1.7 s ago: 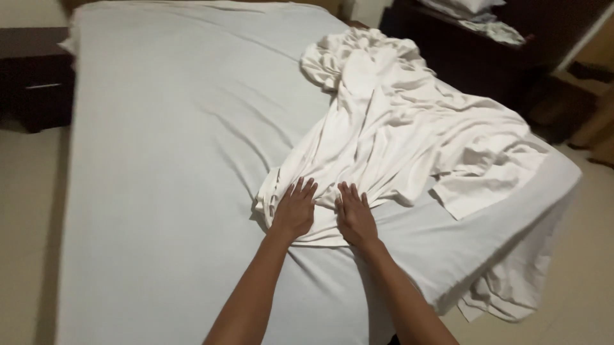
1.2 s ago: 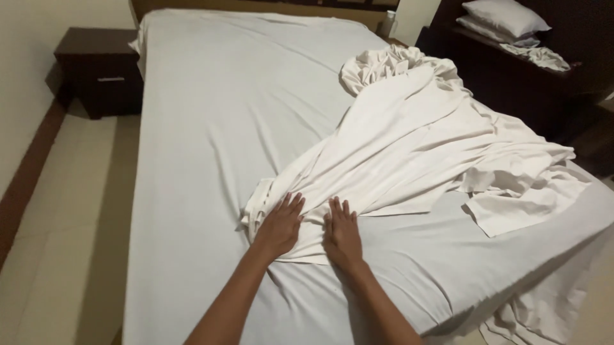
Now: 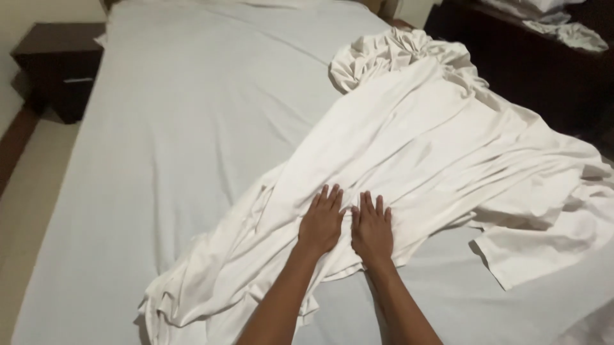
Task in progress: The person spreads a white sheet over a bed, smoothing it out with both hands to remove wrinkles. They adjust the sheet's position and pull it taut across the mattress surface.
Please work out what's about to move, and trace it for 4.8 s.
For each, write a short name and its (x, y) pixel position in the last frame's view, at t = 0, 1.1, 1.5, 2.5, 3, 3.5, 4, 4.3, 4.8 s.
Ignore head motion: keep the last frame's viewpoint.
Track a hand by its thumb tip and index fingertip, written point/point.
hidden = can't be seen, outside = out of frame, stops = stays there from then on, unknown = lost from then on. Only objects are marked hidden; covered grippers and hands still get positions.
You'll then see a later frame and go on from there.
white flat bed sheet: (403, 163) (400, 209) (383, 224) (396, 196) (391, 216) (386, 240) (387, 249) (388, 249) (381, 222)
left hand: (344, 212)/(339, 191) (282, 297)/(286, 266) (239, 327)/(248, 291) (362, 262)/(352, 231) (356, 284)/(357, 258) outside/(357, 315) outside outside/(396, 342) (441, 303)/(435, 273)
right hand: (354, 210)/(363, 195) (300, 291)/(314, 263) (262, 326)/(275, 293) (360, 257)/(371, 229) (368, 275)/(372, 250) (374, 338)/(381, 305) outside outside/(458, 328) (451, 293)/(466, 268)

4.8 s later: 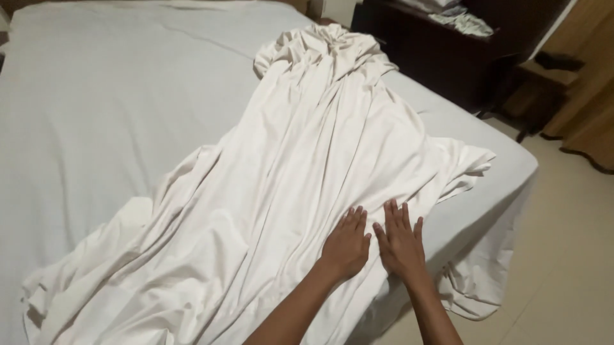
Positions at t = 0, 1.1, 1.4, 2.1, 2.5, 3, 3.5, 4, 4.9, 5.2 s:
white flat bed sheet: (312, 177) (316, 164) (307, 173) (289, 169) (309, 179) (343, 101) stops
left hand: (368, 235)/(362, 212) (322, 198)/(319, 181) (366, 207)/(360, 179) (390, 234)/(387, 208) (397, 239)/(394, 213) (378, 183)/(371, 156) (229, 27)/(217, 14) outside outside outside
right hand: (377, 226)/(389, 204) (337, 190)/(344, 171) (377, 202)/(397, 183) (406, 223)/(419, 208) (410, 231)/(421, 218) (429, 168)/(443, 152) (376, 44)/(395, 29) outside (190, 8)/(219, 3) (204, 25)/(230, 20)

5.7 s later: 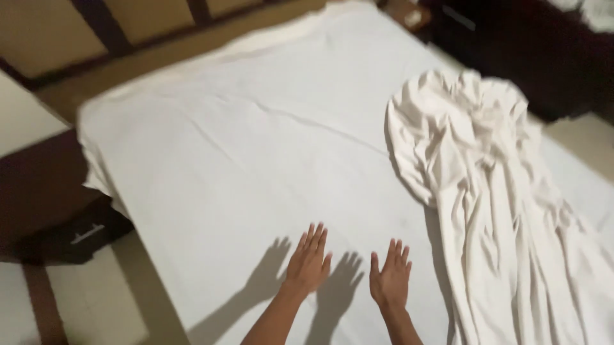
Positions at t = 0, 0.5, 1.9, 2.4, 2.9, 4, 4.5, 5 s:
white flat bed sheet: (508, 220) (508, 220) (520, 206) (524, 216) (494, 197) (468, 181) (465, 172) (366, 120)
left hand: (330, 253)/(323, 230) (388, 212)/(388, 193) (411, 223)/(414, 205) (387, 221)/(394, 203) (297, 211)/(308, 190) (323, 232)/(327, 208) (320, 208)/(323, 190) (219, 132)/(221, 115)
right hand: (372, 254)/(394, 240) (397, 215)/(417, 203) (415, 224)/(415, 208) (391, 220)/(399, 207) (308, 212)/(314, 193) (327, 213)/(344, 197) (345, 208)/(347, 188) (269, 126)/(271, 112)

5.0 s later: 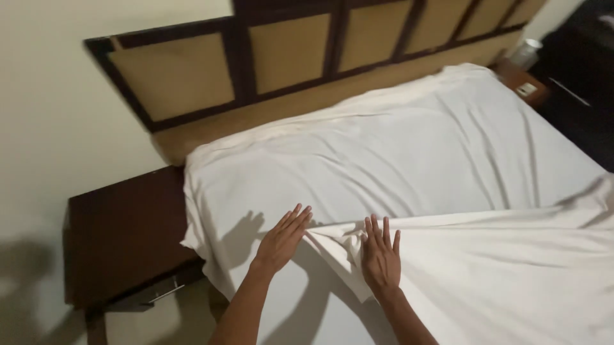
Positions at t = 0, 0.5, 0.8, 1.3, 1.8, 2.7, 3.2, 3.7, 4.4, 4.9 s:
white flat bed sheet: (508, 278) (458, 238) (464, 250) (510, 293) (556, 331) (565, 320) (549, 317) (511, 283) (434, 278) (454, 287)
left hand: (303, 232)/(309, 212) (285, 212)/(294, 197) (297, 231)/(291, 211) (360, 298)/(363, 272) (391, 301)/(393, 271) (483, 277)/(497, 254) (425, 279)/(428, 250) (378, 276)/(389, 256) (270, 257)/(285, 241) (313, 305)/(321, 275)
right hand: (364, 238)/(369, 219) (353, 220)/(357, 204) (364, 247)/(377, 229) (381, 305)/(387, 281) (426, 307)/(433, 288) (551, 297)/(568, 288) (444, 308)/(469, 289) (389, 294)/(394, 271) (283, 269)/(284, 248) (336, 326)/(355, 303)

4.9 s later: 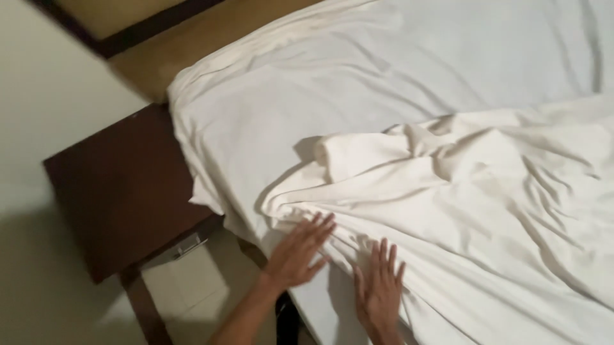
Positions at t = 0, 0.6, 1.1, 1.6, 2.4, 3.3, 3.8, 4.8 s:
white flat bed sheet: (489, 216) (585, 274) (577, 246) (566, 265) (567, 296) (512, 282) (496, 254) (446, 195)
left hand: (329, 255)/(332, 223) (429, 230)/(457, 212) (476, 204)/(498, 187) (449, 261)/(463, 236) (438, 270)/(458, 246) (317, 279)/(330, 254) (337, 233)/(325, 201) (276, 177)/(272, 153)
right hand: (356, 271)/(374, 245) (472, 254)/(491, 235) (512, 223)/(522, 209) (441, 273)/(462, 249) (443, 285)/(445, 264) (304, 310)/(312, 283) (363, 269)/(370, 249) (303, 165)/(295, 141)

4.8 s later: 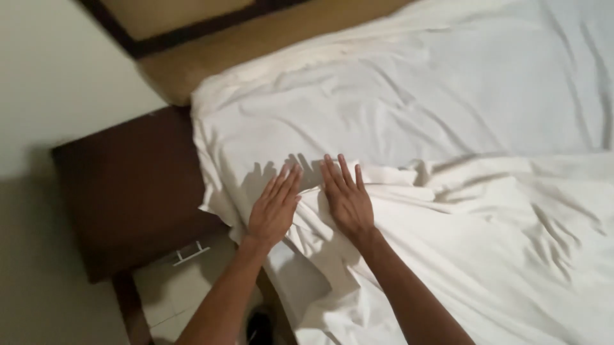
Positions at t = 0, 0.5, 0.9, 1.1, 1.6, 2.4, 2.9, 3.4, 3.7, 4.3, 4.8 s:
white flat bed sheet: (485, 249) (441, 196) (427, 173) (420, 168) (452, 178) (476, 261) (456, 240) (394, 179) (381, 163) (388, 159) (418, 178)
left hand: (298, 196)/(297, 170) (297, 142)/(297, 117) (294, 140)/(292, 115) (297, 139)/(279, 109) (296, 129)/(296, 106) (340, 300)/(337, 268) (313, 205)/(311, 183) (274, 99)/(266, 78) (277, 90)/(267, 70) (296, 115)/(277, 88) (326, 187)/(332, 163)
right hand: (328, 188)/(324, 162) (322, 122)/(317, 98) (313, 121)/(312, 98) (323, 133)/(328, 104) (342, 126)/(339, 104) (377, 274)/(379, 242) (356, 195)/(351, 172) (354, 75)/(353, 55) (341, 54)/(343, 37) (310, 117)/(313, 89) (357, 165)/(353, 142)

